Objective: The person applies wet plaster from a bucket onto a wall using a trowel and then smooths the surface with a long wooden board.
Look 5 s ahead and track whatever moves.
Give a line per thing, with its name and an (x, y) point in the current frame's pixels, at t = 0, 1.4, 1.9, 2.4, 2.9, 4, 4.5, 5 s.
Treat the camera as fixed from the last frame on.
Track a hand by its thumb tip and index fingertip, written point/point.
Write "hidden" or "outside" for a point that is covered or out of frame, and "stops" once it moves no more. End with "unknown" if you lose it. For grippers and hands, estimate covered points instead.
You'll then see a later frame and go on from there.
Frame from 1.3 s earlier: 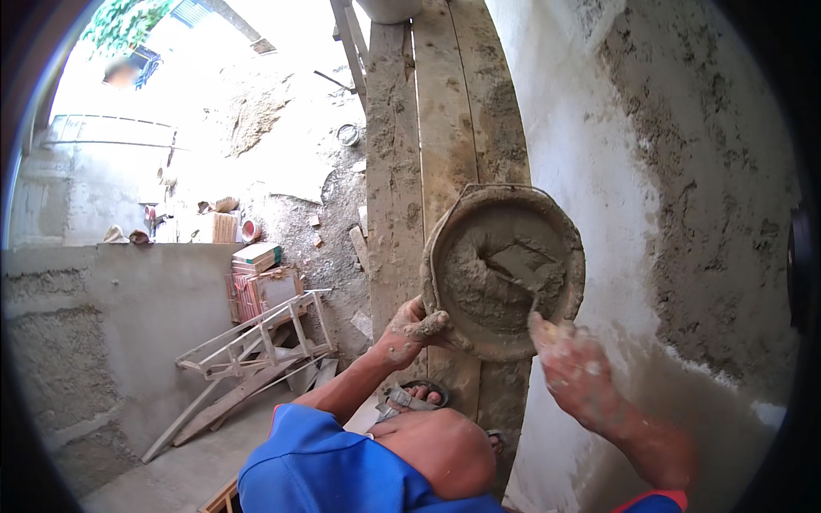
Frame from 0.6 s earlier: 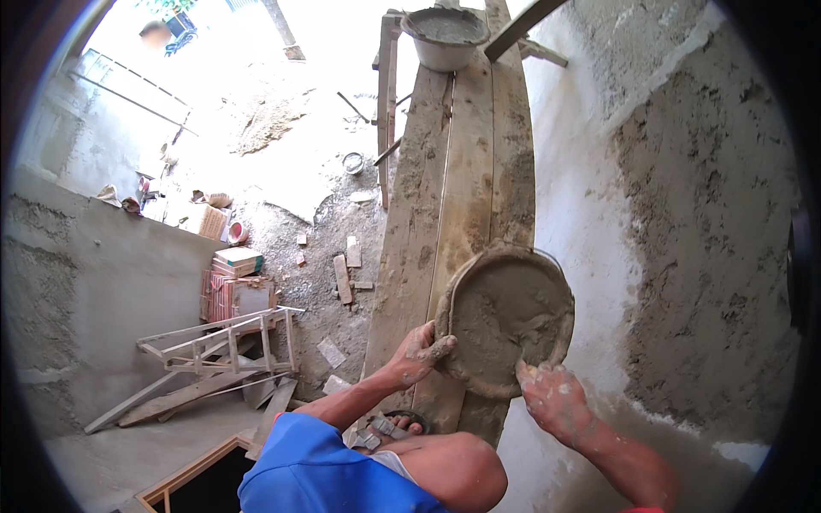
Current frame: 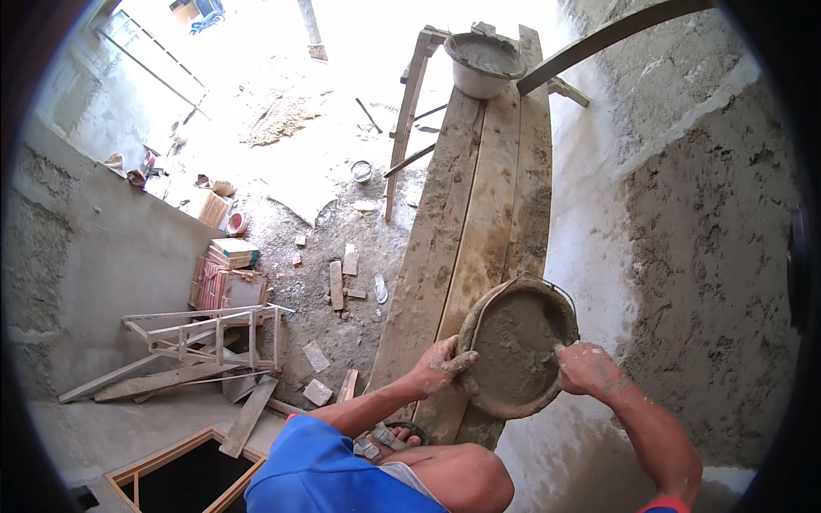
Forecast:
mortar-caked black bucket: (517, 348) (519, 347) (514, 346) (515, 351) (510, 357) (481, 363) (485, 362) (489, 367)
wooden-handled trowel: (545, 344) (549, 358) (531, 369) (601, 387) (516, 387) (547, 470) (609, 436) (500, 390)
left hand: (478, 354)/(476, 351) (466, 354)/(467, 348) (457, 349)/(456, 341) (463, 360)/(461, 355) (458, 383)/(455, 370) (424, 381)/(421, 371) (422, 378)/(422, 371) (433, 385)/(433, 376)
right hand: (571, 364)/(571, 360) (556, 414)/(558, 385) (535, 428)/(543, 401) (611, 433)/(619, 412) (532, 418)/(543, 402) (574, 505)/(582, 487) (614, 489)/(631, 470) (523, 425)/(528, 410)

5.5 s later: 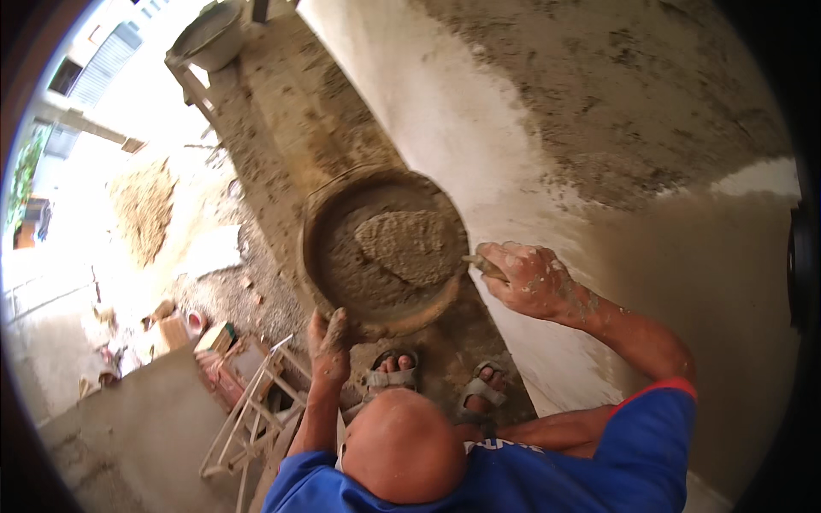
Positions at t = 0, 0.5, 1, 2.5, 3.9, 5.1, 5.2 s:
wooden-handled trowel: (432, 251) (580, 180) (450, 198) (461, 192) (699, 121) (404, 214) (393, 203)
right hand: (490, 275)/(487, 255) (604, 207)/(603, 195) (522, 229)/(510, 207) (537, 208)/(527, 181) (683, 150)/(684, 137) (477, 250)/(474, 215) (484, 241)/(478, 200)

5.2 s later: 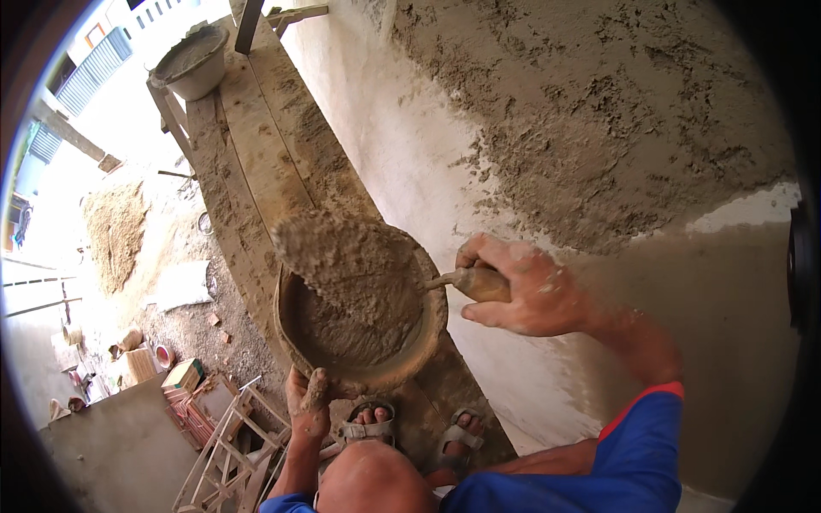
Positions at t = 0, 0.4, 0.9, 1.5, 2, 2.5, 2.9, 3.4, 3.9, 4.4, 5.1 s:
wooden-handled trowel: (378, 267) (601, 98) (401, 263) (390, 295) (407, 151) (434, 222) (375, 310) (392, 275) (390, 113) (438, 215) (367, 302)
left hand: (320, 371)/(319, 357) (318, 374)/(317, 360) (325, 368)/(324, 355) (325, 370)/(324, 355) (322, 376)/(324, 365) (329, 375)/(325, 361) (329, 375)/(328, 361) (270, 347)/(268, 348) (299, 314)/(266, 307) (294, 316)/(273, 309) (295, 317)/(274, 304)
right hand: (471, 307)/(465, 266) (599, 124)/(602, 112) (463, 286)/(440, 276) (447, 315)/(444, 288) (466, 163)/(457, 152) (521, 245)/(496, 220) (429, 325)/(417, 315) (455, 296)/(450, 272) (451, 121)/(447, 111) (513, 233)/(497, 202) (437, 329)/(432, 303)

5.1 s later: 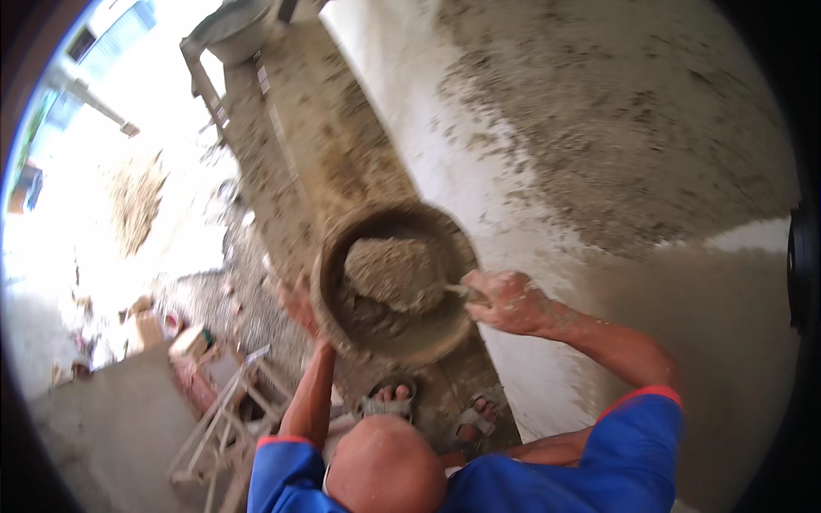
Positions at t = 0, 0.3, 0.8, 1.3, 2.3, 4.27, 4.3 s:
mortar-caked black bucket: (395, 285) (395, 285) (395, 285) (407, 280) (400, 273) (418, 283) (400, 280)
wooden-handled trowel: (413, 277) (473, 248) (768, 167) (481, 245) (522, 348) (623, 361) (617, 346)
left hand: (329, 287)/(309, 273) (329, 279)/(303, 270) (321, 273)/(297, 265) (351, 329)/(333, 303) (361, 320)/(353, 304) (347, 312)/(356, 303) (343, 312)/(354, 300)
right hand: (478, 309)/(476, 284) (537, 302)/(544, 268) (743, 205)/(747, 189) (539, 287)/(520, 265) (583, 391)/(587, 355) (669, 395)/(668, 350) (668, 387)/(662, 342)

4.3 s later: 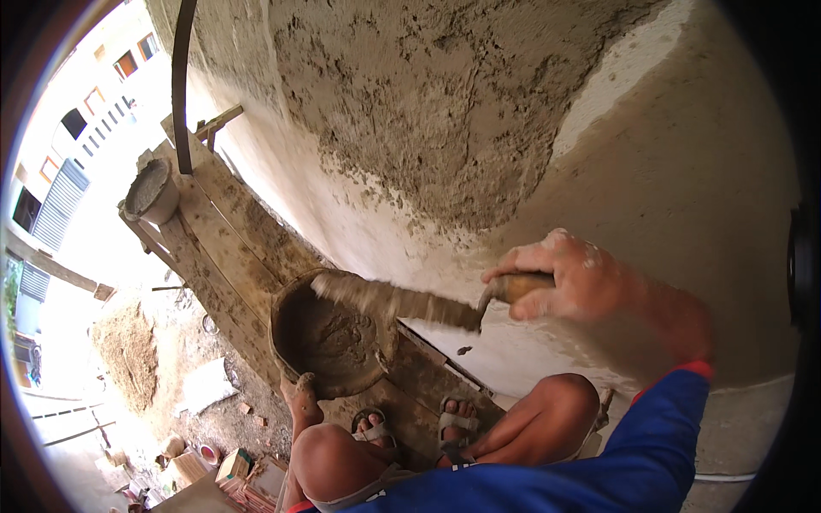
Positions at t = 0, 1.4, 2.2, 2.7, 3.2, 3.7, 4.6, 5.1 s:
mortar-caked black bucket: (332, 333) (338, 329) (330, 325) (351, 327) (341, 328) (351, 322) (351, 328) (343, 327)
wooden-handled trowel: (430, 305) (378, 313) (498, 175) (374, 338) (372, 324) (563, 72) (379, 341) (352, 303)
left hand: (300, 371)/(309, 361) (312, 368)/(303, 355) (306, 361)/(300, 351) (330, 366)/(317, 345) (319, 364)/(311, 352) (328, 359)/(322, 348) (330, 362)/(314, 337) (316, 362)/(306, 345)
right hand: (521, 313)/(498, 278) (433, 329)/(424, 305) (571, 212)/(563, 176) (403, 336)/(396, 328) (429, 331)/(421, 312) (599, 107)/(600, 88) (410, 343)/(404, 331) (405, 311)/(396, 291)

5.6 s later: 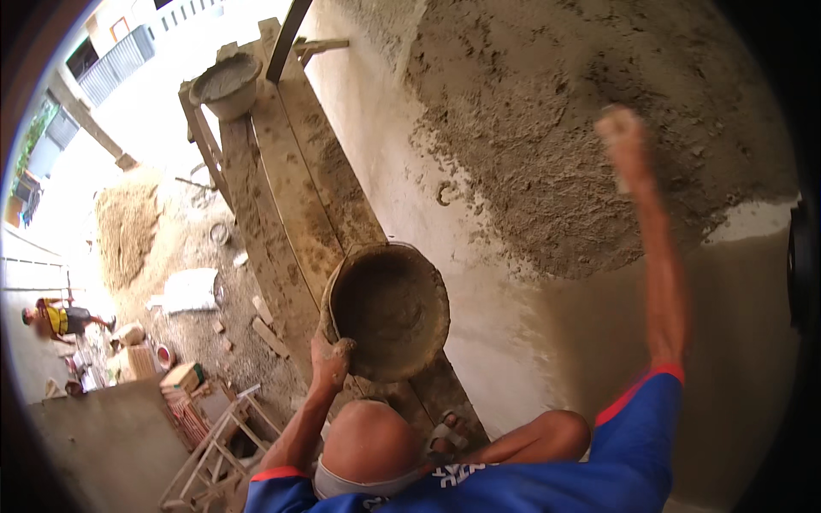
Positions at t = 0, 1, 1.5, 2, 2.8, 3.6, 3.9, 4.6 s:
mortar-caked black bucket: (386, 312) (386, 301) (381, 304) (373, 318) (386, 317) (371, 305) (343, 276) (341, 265)
wooden-handled trowel: (600, 103) (403, 316) (396, 307) (442, 259) (436, 285) (397, 312) (373, 223) (467, 148)
left hand: (346, 343)/(341, 321) (354, 328)/(322, 300) (269, 209)/(239, 184) (339, 338)/(331, 316) (353, 337)/(347, 303) (335, 334)/(331, 303) (309, 310)/(303, 283) (308, 293)/(297, 261)
right hand: (584, 128)/(589, 121) (435, 328)/(429, 310) (435, 339)/(436, 334) (514, 316)/(516, 273) (503, 299)/(492, 281) (441, 334)/(442, 317) (444, 264)/(438, 222) (510, 183)/(502, 166)

